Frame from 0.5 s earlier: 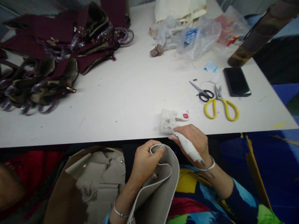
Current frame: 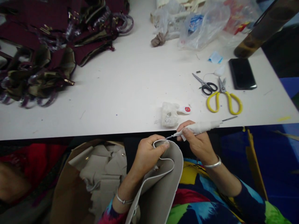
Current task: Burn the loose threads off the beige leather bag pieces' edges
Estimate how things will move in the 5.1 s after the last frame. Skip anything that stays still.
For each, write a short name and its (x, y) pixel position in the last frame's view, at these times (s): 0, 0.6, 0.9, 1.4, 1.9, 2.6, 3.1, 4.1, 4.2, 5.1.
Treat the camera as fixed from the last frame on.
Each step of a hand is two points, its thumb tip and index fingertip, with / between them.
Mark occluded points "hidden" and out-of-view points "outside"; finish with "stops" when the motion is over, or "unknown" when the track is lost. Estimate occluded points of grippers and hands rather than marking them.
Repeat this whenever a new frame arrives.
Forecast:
white-wrapped pen tool with metal tips: (200, 128) (199, 128) (194, 127) (205, 135) (201, 136) (209, 126) (199, 129) (204, 132) (212, 137) (202, 165)
beige leather bag: (158, 185) (161, 188) (163, 187) (161, 178) (157, 179) (156, 184) (157, 187) (161, 193) (161, 193) (160, 209)
left hand: (168, 143)/(167, 143) (172, 146)/(171, 146) (173, 148)/(172, 149) (169, 146)/(166, 147) (169, 144)/(165, 143) (169, 144)/(166, 143) (172, 147)/(168, 146) (173, 149)/(171, 150) (173, 149)/(171, 149) (182, 163)/(175, 151)
right hand: (182, 128)/(179, 132) (181, 129)/(180, 136) (176, 132)/(179, 139) (186, 131)/(181, 136) (180, 127)/(179, 126) (184, 120)/(182, 122) (181, 131)/(181, 138) (185, 133)/(183, 139) (192, 135)/(188, 139) (179, 161)/(180, 156)

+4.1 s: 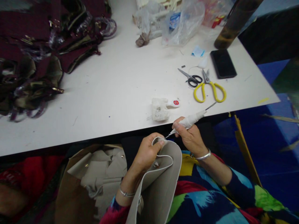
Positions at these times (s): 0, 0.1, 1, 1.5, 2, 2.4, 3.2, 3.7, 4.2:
white-wrapped pen tool with metal tips: (191, 121) (197, 124) (190, 151) (186, 156) (189, 153) (237, 202) hidden hidden (140, 161)
beige leather bag: (157, 184) (157, 183) (156, 196) (156, 200) (154, 199) (164, 220) hidden hidden hidden
left hand: (165, 141)/(164, 143) (165, 141)/(164, 142) (172, 152)/(166, 142) (173, 152)/(166, 142) (172, 154)/(164, 143) (150, 185)/(166, 149) (159, 179)/(167, 161) (164, 166)/(166, 160) (147, 156)/(148, 157)
right hand: (173, 124)/(173, 130) (178, 125)/(177, 129) (169, 150)/(170, 146) (169, 148)/(169, 147) (168, 151)/(169, 147) (191, 175)/(195, 172) unknown

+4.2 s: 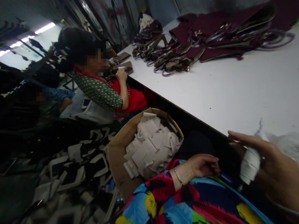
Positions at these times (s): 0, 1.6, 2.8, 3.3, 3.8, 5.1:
white-wrapped pen tool with metal tips: (250, 163) (202, 119) (273, 193) outside outside outside
beige leather bag: (141, 159) (154, 147) hidden hidden hidden hidden
left hand: (219, 162)/(212, 162) (142, 146)/(142, 152) unknown
right hand: (229, 146)/(229, 135) (198, 118)/(200, 111) (239, 167)/(269, 161) (264, 174)/(285, 173) (268, 200)/(288, 206) outside

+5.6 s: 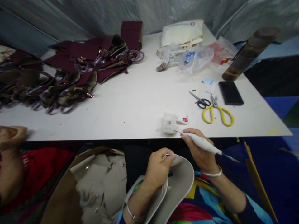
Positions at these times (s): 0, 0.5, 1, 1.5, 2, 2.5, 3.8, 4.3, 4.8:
white-wrapped pen tool with metal tips: (202, 143) (195, 142) (188, 139) (201, 132) (199, 137) (201, 132) (193, 132) (189, 133) (201, 165)
beige leather bag: (167, 190) (167, 178) (165, 175) (163, 179) (166, 184) (166, 180) (156, 180) (157, 180) (159, 183)
left hand: (174, 156)/(176, 159) (174, 151)/(172, 153) (174, 149)/(173, 150) (174, 149)/(173, 150) (177, 152)/(175, 153) (174, 151)/(172, 153) (170, 147)/(167, 148) stops
right hand: (183, 137)/(184, 133) (178, 135)/(177, 131) (173, 133)/(174, 130) (184, 133)/(182, 137) (182, 138)/(182, 143) (183, 131)/(184, 138) (179, 133)/(179, 140) (174, 136)/(175, 141) (176, 159)/(176, 160)

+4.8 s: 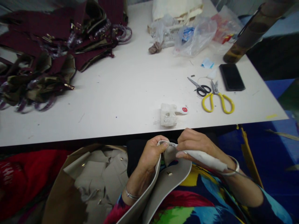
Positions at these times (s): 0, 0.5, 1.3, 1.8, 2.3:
white-wrapped pen tool with metal tips: (206, 160) (208, 154) (199, 163) (196, 165) (183, 165)
beige leather bag: (161, 182) (165, 191) (166, 203) (159, 216) (139, 173)
left hand: (171, 143)/(167, 144) (175, 150)/(172, 149) (183, 163)/(178, 150) (132, 155)/(133, 147) unknown
right hand: (178, 155)/(178, 155) (186, 143)/(181, 137) (181, 160)/(181, 150) (182, 157)/(180, 151) (172, 159)/(170, 154)

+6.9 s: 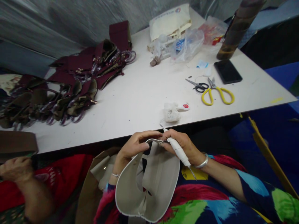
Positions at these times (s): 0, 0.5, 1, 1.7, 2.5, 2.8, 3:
white-wrapped pen tool with metal tips: (178, 151) (179, 147) (203, 124) (185, 126) (191, 118) (189, 120) (184, 118)
beige leather bag: (148, 180) (159, 173) (161, 162) (163, 159) (165, 162) stops
left hand: (151, 147)/(159, 136) (166, 139)/(164, 137) (165, 129)/(163, 132) (169, 131)/(169, 133) (171, 133)/(171, 134) (172, 133)/(171, 135) (174, 135)/(172, 137)
right hand: (163, 145)/(163, 143) (165, 137)/(166, 135) (183, 120)/(185, 117) (174, 121)/(174, 117) (179, 120)/(178, 125) (177, 122)/(177, 126) (174, 122)/(177, 126)

